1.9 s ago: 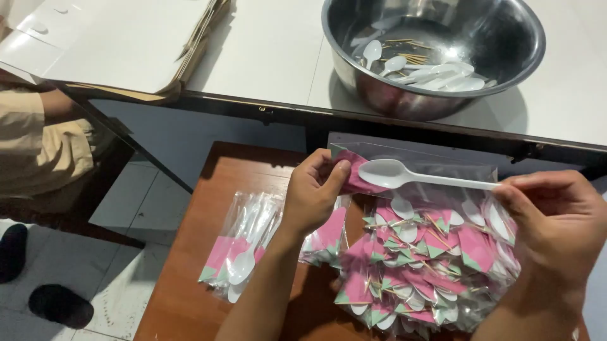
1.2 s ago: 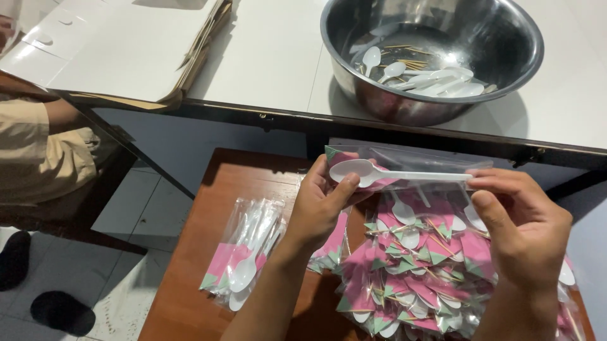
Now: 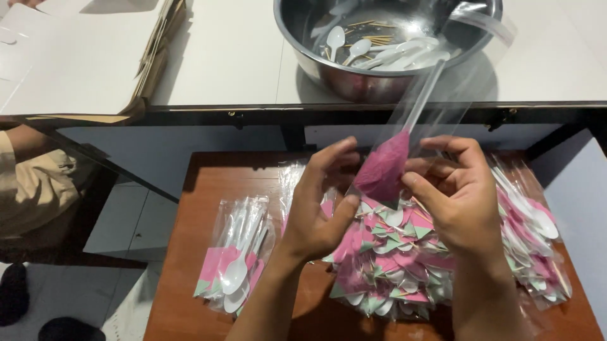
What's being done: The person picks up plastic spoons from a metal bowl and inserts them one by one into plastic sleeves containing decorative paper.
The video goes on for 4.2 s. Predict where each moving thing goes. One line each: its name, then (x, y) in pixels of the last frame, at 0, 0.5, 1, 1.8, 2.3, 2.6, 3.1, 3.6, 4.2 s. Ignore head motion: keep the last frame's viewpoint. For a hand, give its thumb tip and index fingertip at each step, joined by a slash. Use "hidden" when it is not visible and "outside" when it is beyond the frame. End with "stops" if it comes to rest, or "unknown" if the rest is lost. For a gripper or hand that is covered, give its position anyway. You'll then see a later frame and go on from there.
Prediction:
clear plastic sleeve with pink paper: (414, 123) (405, 115) (426, 133) (457, 143) (442, 159) (443, 166) (434, 161) (430, 140) (417, 131)
white plastic spoon: (412, 121) (401, 117) (418, 133) (435, 149) (425, 170) (432, 178) (420, 169) (420, 147) (412, 139)
left hand: (356, 196)/(349, 143) (360, 182)/(361, 169) (356, 191)/(362, 174) (391, 216)/(379, 176) (371, 205)/(372, 190) (380, 216)/(379, 195) (368, 199)/(371, 180) (361, 188)/(375, 189) (359, 190)/(362, 191)
right hand: (407, 175)/(426, 146) (385, 188)/(403, 146) (384, 197)/(405, 145) (397, 175)/(388, 173) (440, 156)/(439, 151) (448, 152)/(450, 154) (505, 161)/(454, 132) (416, 173)/(435, 139) (393, 196)/(416, 137)

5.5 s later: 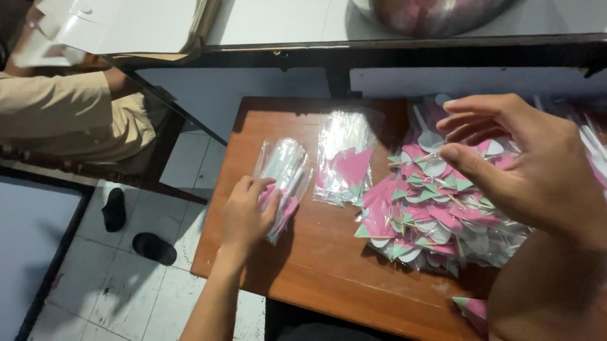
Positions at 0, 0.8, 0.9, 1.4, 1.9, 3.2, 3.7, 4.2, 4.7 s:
clear plastic sleeve with pink paper: (282, 185) (260, 184) stops
white plastic spoon: (280, 189) (260, 184) stops
clear plastic sleeve with pink paper: hidden (376, 133) (414, 119) (409, 129) (355, 147) (373, 164) (351, 162) (353, 126) (370, 140)
white plastic spoon: hidden hidden hidden hidden hidden hidden outside (566, 31) (528, 125)
left hand: (277, 193)/(273, 184) (355, 172)/(354, 148) (372, 176)/(374, 146) (384, 141)/(387, 129) (359, 140)/(358, 144) (353, 161)/(350, 160) (327, 165)/(326, 167) (349, 115)/(354, 122) (373, 139)/(370, 140)
right hand: (441, 152)/(450, 106) (424, 135)/(442, 119) (413, 140)/(443, 105) (389, 151)/(412, 93) outside outside outside outside/(595, 35) (536, 128)/(559, 120)

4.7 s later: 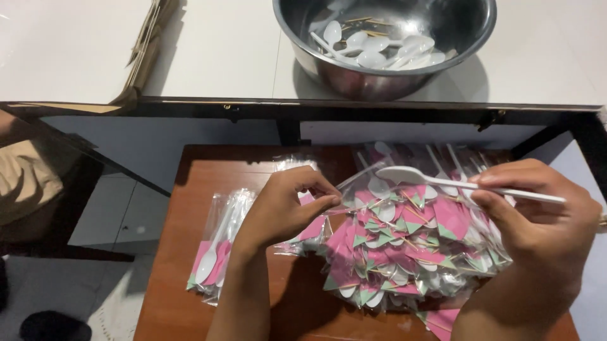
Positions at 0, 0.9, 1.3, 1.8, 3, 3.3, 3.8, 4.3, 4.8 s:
clear plastic sleeve with pink paper: (337, 201) (400, 203) (400, 211) (389, 223) (372, 207) (375, 207) (347, 169) (391, 137) (399, 144)
white plastic spoon: (465, 186) (461, 174) (464, 179) (422, 183) (363, 217) (361, 216) (347, 194) (377, 149) (388, 150)
left hand: (339, 200)/(336, 200) (371, 236)/(362, 212) (365, 237)/(368, 229) (386, 210)/(407, 206) (369, 183)/(392, 176) (369, 183)/(390, 173) (320, 158)/(342, 130) (363, 198)/(368, 191) (366, 201)/(372, 190)
right hand: (471, 188)/(486, 182) (480, 162)/(510, 153) (484, 166)/(507, 156) (428, 170)/(470, 129) (415, 181)/(391, 173) (405, 187)/(386, 174) (368, 211)/(369, 203) (394, 179)/(396, 173) (397, 177)/(395, 177)

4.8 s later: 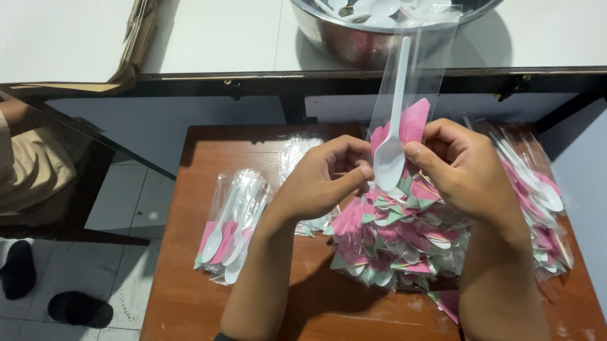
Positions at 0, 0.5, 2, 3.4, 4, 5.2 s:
clear plastic sleeve with pink paper: (408, 109) (400, 136) (439, 78) (358, 97) (260, 126) (220, 220)
white plastic spoon: (396, 116) (389, 151) (426, 87) (347, 108) (256, 136) (222, 213)
left hand: (372, 170)/(378, 159) (372, 175)/(371, 173) (370, 150)/(371, 134) (377, 159)/(347, 98) (237, 157)/(242, 137) (314, 201)/(295, 199)
right hand: (407, 145)/(404, 146) (407, 149)/(414, 120) (399, 141)/(402, 121) (403, 151)/(393, 140) (396, 162)/(393, 147) (405, 178)/(406, 155)

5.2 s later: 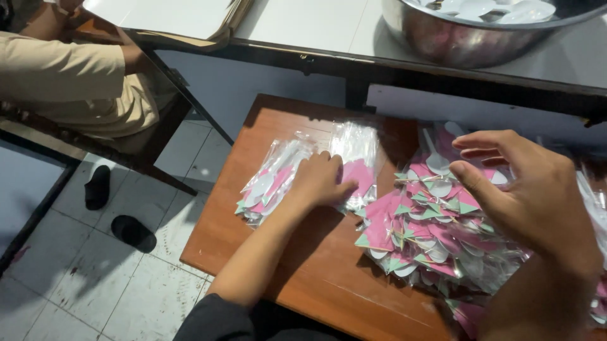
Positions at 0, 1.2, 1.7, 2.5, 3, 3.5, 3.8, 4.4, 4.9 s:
clear plastic sleeve with pink paper: (353, 169) (526, 145) (531, 137) (388, 184) (367, 154) (360, 149) (337, 128) (370, 135) (402, 148)
white plastic spoon: hidden hidden hidden hidden hidden (478, 8) outside (556, 78) (568, 166)
right hand: (455, 168)/(462, 148) (524, 143)/outside (527, 150)/(581, 114) (428, 201)/(466, 159) (453, 0)/outside (477, 9)/(464, 12) outside (510, 141)/(529, 81) (523, 158)/(519, 145)

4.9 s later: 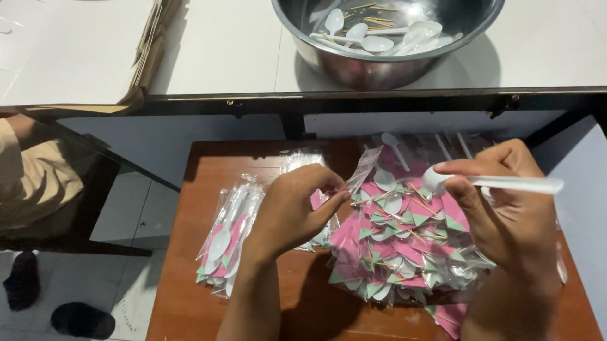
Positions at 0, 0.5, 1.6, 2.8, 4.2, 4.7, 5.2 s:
clear plastic sleeve with pink paper: (346, 189) (355, 188) (352, 197) (360, 206) (364, 200) (365, 193) (384, 189)
white plastic spoon: (488, 182) (516, 169) (503, 168) (435, 172) (367, 201) (363, 195) (381, 189)
left hand: (347, 195)/(342, 196) (347, 191)/(336, 194) (366, 190)/(356, 191) (376, 208)/(373, 197) (372, 181)/(376, 177) (365, 176)/(371, 170) (359, 194)/(366, 164)
right hand: (451, 181)/(445, 167) (508, 166)/(495, 152) (542, 173)/(506, 154) (464, 157)/(459, 151) (449, 176)/(407, 171) (400, 198)/(398, 166) (369, 199)/(374, 160)

